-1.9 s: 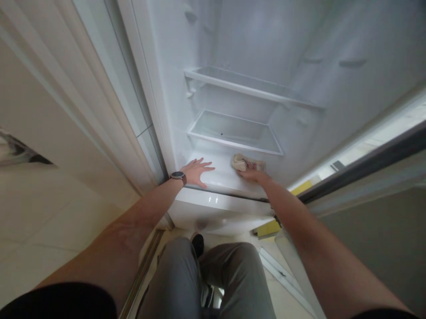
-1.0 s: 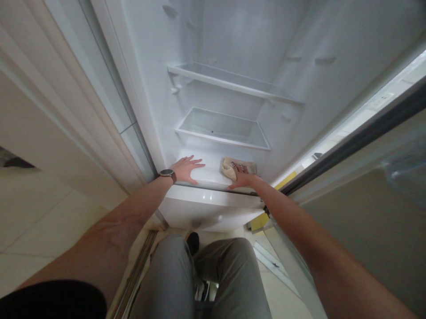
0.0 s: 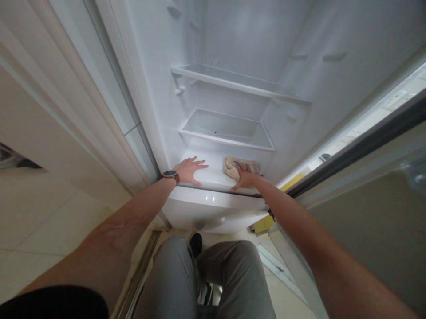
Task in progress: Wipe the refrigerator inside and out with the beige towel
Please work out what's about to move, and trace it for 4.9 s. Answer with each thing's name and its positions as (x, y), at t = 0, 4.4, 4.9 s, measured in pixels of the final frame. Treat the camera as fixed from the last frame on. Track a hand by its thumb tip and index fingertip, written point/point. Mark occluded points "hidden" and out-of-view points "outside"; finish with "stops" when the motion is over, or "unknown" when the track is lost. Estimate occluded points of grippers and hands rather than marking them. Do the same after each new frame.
beige patterned towel: (240, 167) (224, 169) (224, 168)
right hand: (231, 192)/(232, 164) (213, 185)/(216, 168) (213, 190)/(215, 166)

